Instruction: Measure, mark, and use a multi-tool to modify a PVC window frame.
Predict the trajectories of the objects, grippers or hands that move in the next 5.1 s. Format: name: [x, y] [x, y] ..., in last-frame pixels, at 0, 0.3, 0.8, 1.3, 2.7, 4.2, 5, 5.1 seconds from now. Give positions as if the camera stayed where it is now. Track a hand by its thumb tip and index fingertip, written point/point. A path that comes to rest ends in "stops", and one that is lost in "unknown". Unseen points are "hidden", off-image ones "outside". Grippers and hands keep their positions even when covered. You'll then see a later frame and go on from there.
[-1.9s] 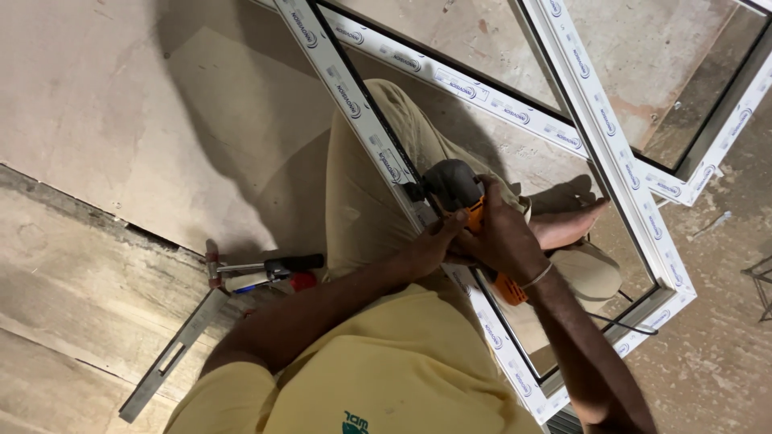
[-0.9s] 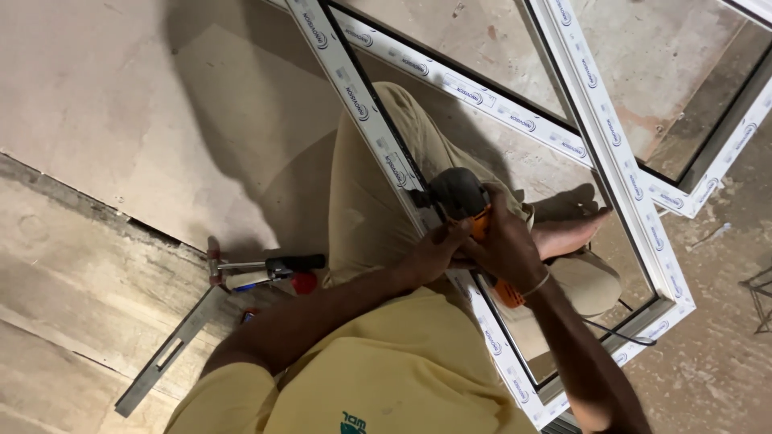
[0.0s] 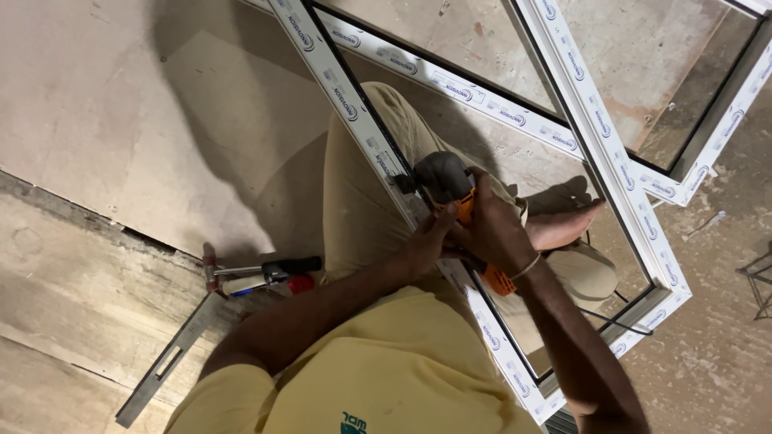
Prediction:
orange and grey oscillating multi-tool: [463, 211] [462, 210] [462, 210] [462, 208] [455, 201] stops
right hand: [449, 216]/[474, 171] [447, 218]/[472, 171] [446, 217]/[472, 174] [445, 216]/[473, 173] [441, 206]/[465, 159] stops

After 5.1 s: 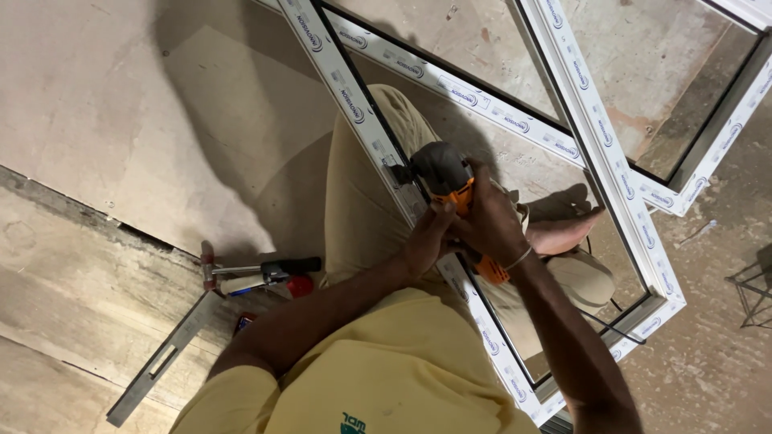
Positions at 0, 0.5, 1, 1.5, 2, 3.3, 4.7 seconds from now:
orange and grey oscillating multi-tool: [460, 200] [456, 194] [453, 192] [452, 191] [469, 215] [571, 270] [583, 379]
narrow white PVC window frame: [391, 170] [389, 167] [387, 169] [386, 170] [393, 167] [414, 189] [487, 272]
left hand: [448, 204]/[465, 212] [445, 203]/[461, 205] [442, 199]/[456, 205] [439, 204]/[458, 206] [470, 244]/[475, 236] [391, 181]/[400, 109] [513, 301]/[523, 251]
right hand: [441, 209]/[470, 158] [439, 206]/[467, 154] [441, 204]/[463, 155] [429, 197]/[458, 151] [446, 221]/[474, 178] [550, 265]/[581, 229] [577, 369]/[602, 363]

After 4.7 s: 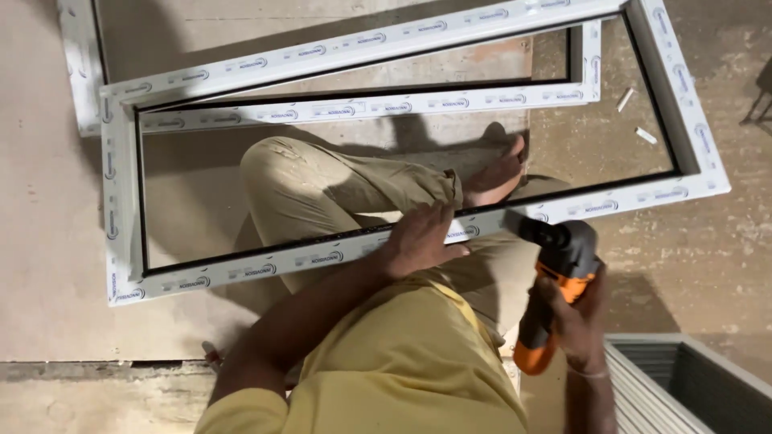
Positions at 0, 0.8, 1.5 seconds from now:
orange and grey oscillating multi-tool: [558, 285] [515, 279] [516, 278]
left hand: [462, 248]/[444, 197] [440, 254]/[416, 216] [439, 257]/[417, 224]
right hand: [545, 278]/[570, 258] [494, 281]/[529, 244] [495, 280]/[529, 240]

